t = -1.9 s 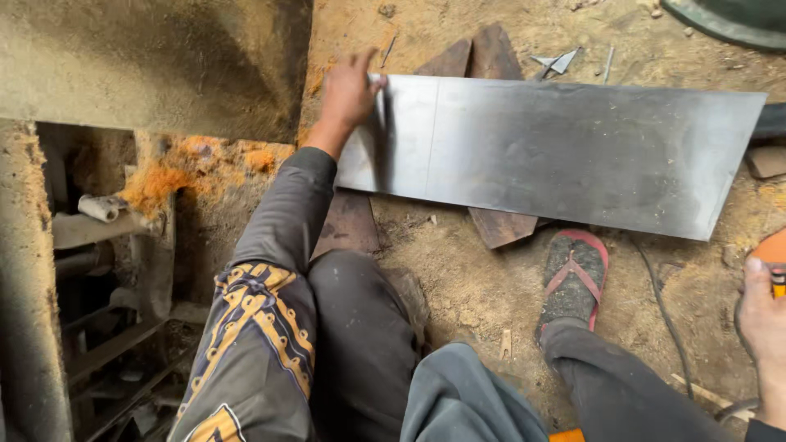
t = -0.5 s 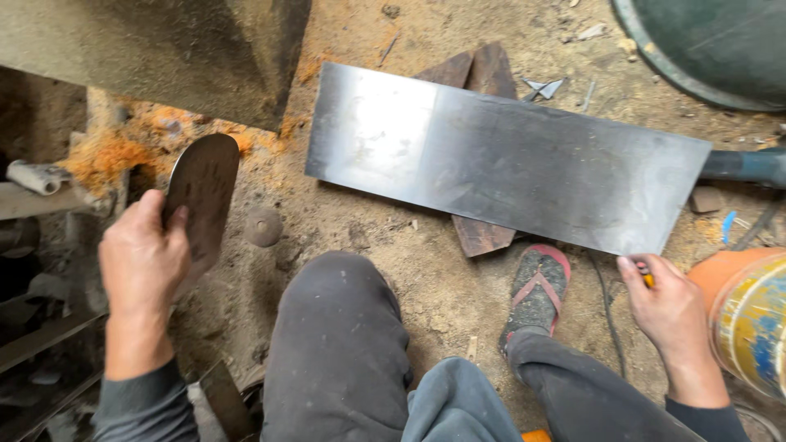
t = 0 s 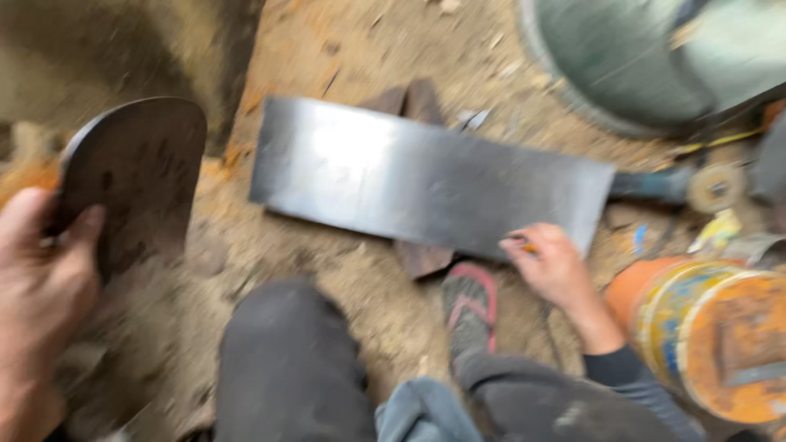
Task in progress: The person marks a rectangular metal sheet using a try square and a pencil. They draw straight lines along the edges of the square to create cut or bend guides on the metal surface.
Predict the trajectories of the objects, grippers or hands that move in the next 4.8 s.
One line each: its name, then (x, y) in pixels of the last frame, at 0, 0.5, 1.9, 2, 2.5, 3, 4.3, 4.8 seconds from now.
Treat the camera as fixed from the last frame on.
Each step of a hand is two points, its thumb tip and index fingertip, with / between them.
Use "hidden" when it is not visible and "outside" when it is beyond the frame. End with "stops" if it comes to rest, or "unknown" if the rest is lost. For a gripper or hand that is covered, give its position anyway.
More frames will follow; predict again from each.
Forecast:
rusty rounded metal template: (135, 187) (295, 192) (382, 172) (385, 140) (395, 162) (402, 158) (393, 151) (393, 149)
long rectangular steel sheet: (430, 182) (430, 182) (438, 246) (435, 232) (432, 232) (431, 218) stops
yellow pencil: (527, 246) (423, 183) (409, 116) (418, 81) (422, 125) (426, 126) stops
left hand: (95, 214)/(83, 219) (216, 158)/(219, 160) (329, 217)/(330, 206) (327, 206)/(330, 193) (338, 215)/(324, 201) (352, 222)/(329, 203) (376, 227)/(333, 196) (380, 233)/(331, 198)
right hand: (504, 248)/(509, 238) (393, 188)/(384, 176) (377, 129)/(385, 129) (396, 111)/(409, 113) (402, 146)/(422, 117) (408, 147)/(423, 115) (415, 146)/(404, 101) (414, 147)/(405, 101)

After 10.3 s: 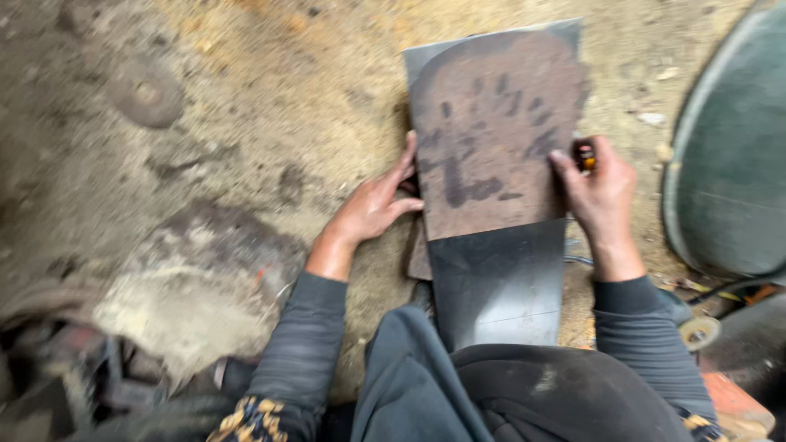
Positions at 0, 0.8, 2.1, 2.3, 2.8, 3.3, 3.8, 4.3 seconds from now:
yellow pencil: (586, 157) (571, 155) (622, 96) (617, 99) (623, 107) (617, 97) (580, 44) (580, 34)
left hand: (421, 207)/(410, 134) (541, 169)/(551, 112) (531, 179)/(543, 125) (530, 179)/(543, 125) (533, 177)/(546, 123) (536, 177)/(546, 122) (541, 171)/(547, 118) (545, 168)/(550, 114)
right hand: (548, 151)/(571, 148) (542, 156)/(561, 156) (609, 85)/(618, 91) (604, 87)/(619, 89) (605, 104)/(628, 104) (601, 92)/(622, 90) (558, 44)/(580, 39) (557, 33)/(576, 28)

